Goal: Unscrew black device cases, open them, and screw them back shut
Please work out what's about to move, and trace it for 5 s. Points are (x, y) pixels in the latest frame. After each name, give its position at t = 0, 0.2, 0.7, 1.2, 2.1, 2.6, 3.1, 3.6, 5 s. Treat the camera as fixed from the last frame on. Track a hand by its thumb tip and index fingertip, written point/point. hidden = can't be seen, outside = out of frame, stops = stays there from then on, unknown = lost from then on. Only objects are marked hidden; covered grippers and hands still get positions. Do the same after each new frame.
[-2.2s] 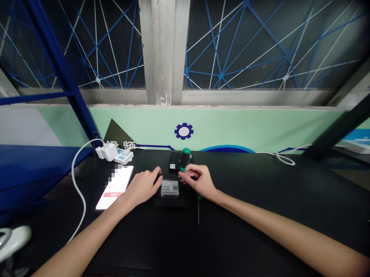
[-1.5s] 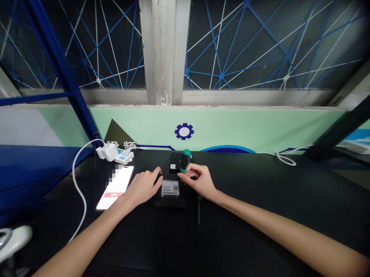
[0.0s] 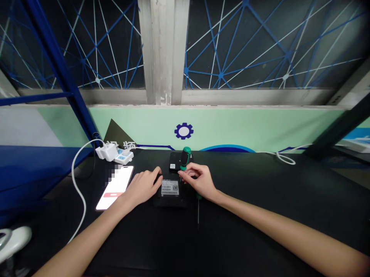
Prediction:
green and black screwdriver: (184, 165) (183, 164) (183, 164) (184, 164) (182, 164) (183, 164) (191, 161) (195, 163) (190, 185)
right hand: (178, 173)/(184, 176) (178, 173)/(183, 174) (177, 174)/(182, 174) (177, 174)/(185, 174) (178, 174)/(182, 175) (179, 173)/(182, 174) (183, 168)/(183, 163) (186, 167)/(189, 155) (188, 173)/(185, 167)

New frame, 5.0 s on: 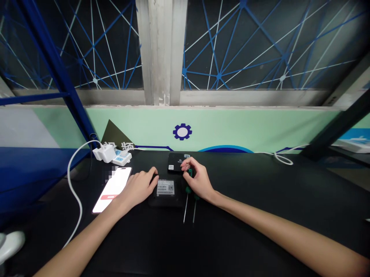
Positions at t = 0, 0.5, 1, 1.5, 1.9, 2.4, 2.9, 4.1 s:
black set-top box: (166, 192) (166, 192) (166, 191) (166, 192) (165, 177) (162, 184) (161, 189) (155, 198)
left hand: (157, 176)/(156, 176) (157, 175)/(154, 176) (157, 175)/(155, 177) (159, 175)/(156, 176) (150, 159)/(154, 162) (154, 166)/(158, 168) (155, 169)/(157, 171) (162, 182)/(148, 181)
right hand: (186, 174)/(183, 168) (184, 170)/(183, 168) (175, 193)/(176, 172) (176, 206)/(173, 176) (173, 184)/(171, 165) (178, 197)/(170, 192) (176, 206)/(171, 198) (176, 197)/(177, 190)

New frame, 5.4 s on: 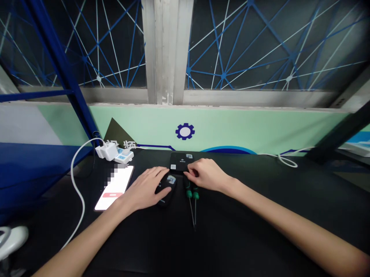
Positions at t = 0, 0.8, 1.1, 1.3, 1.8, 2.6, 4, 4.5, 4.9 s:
black set-top box: (159, 190) (156, 187) (157, 182) (157, 177) (156, 168) (157, 164) (156, 162) stops
black set-top box: (182, 162) (182, 162) (182, 162) (182, 162) (182, 162) (182, 162) (182, 163) (181, 166) (180, 177)
green and black screwdriver: (188, 192) (188, 192) (188, 192) (188, 192) (188, 192) (197, 204) (206, 197) stops
green and black screwdriver: (196, 194) (196, 194) (196, 194) (196, 194) (196, 194) (205, 206) (212, 196) stops
left hand: (169, 187)/(171, 172) (162, 202)/(171, 174) (154, 197)/(169, 178) (152, 192)/(165, 178) (151, 180)/(163, 172) (161, 180)/(164, 170) (159, 180)/(160, 166) (157, 179)/(161, 166) (157, 177)/(160, 166)
right hand: (188, 172)/(198, 178) (187, 175)/(198, 180) (187, 175)/(197, 181) (187, 175)/(197, 180) (182, 178)/(194, 169) (189, 184)/(190, 177) (185, 178)/(182, 164) (183, 173)/(180, 169) (186, 180)/(189, 184)

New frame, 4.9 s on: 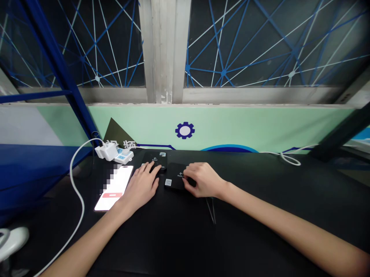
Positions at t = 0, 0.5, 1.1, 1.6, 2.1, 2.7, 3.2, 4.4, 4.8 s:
black set-top box: (180, 177) (177, 188) (176, 194) (177, 194) (177, 186) (175, 178) (178, 192) (169, 191) (169, 192)
green and black screwdriver: (206, 200) (206, 200) (206, 200) (206, 200) (206, 200) (206, 200) (206, 200) (206, 200) (192, 186)
left hand: (156, 177)/(160, 166) (156, 176)/(160, 166) (159, 174)/(158, 178) (158, 173)/(161, 170) (155, 169)/(158, 170) (152, 168)/(151, 177) unknown
right hand: (186, 180)/(189, 183) (189, 196)/(192, 197) (182, 190)/(180, 178) (184, 205)/(177, 179) (184, 195)/(182, 171) (183, 178)/(180, 171) (185, 197)/(182, 191) (192, 172)/(203, 174) (187, 169)/(192, 174)

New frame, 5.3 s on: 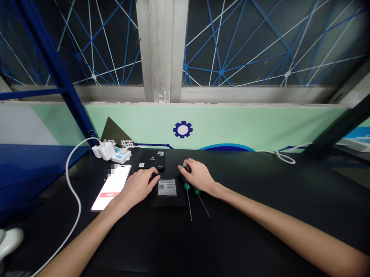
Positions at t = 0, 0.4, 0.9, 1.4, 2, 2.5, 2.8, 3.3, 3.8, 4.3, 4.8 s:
green and black screwdriver: (187, 184) (189, 172) (193, 160) (184, 159) (184, 160) (188, 161) (190, 161) (189, 161) (187, 161) stops
right hand: (180, 166)/(188, 173) (187, 152)/(192, 162) (202, 146)/(200, 148) (183, 159)/(185, 154) (175, 170)/(184, 171) (176, 168)/(182, 172) (176, 168)/(181, 172) (177, 167)/(175, 173) (175, 171)/(181, 171) (176, 169)/(178, 172) (175, 169)/(174, 171)

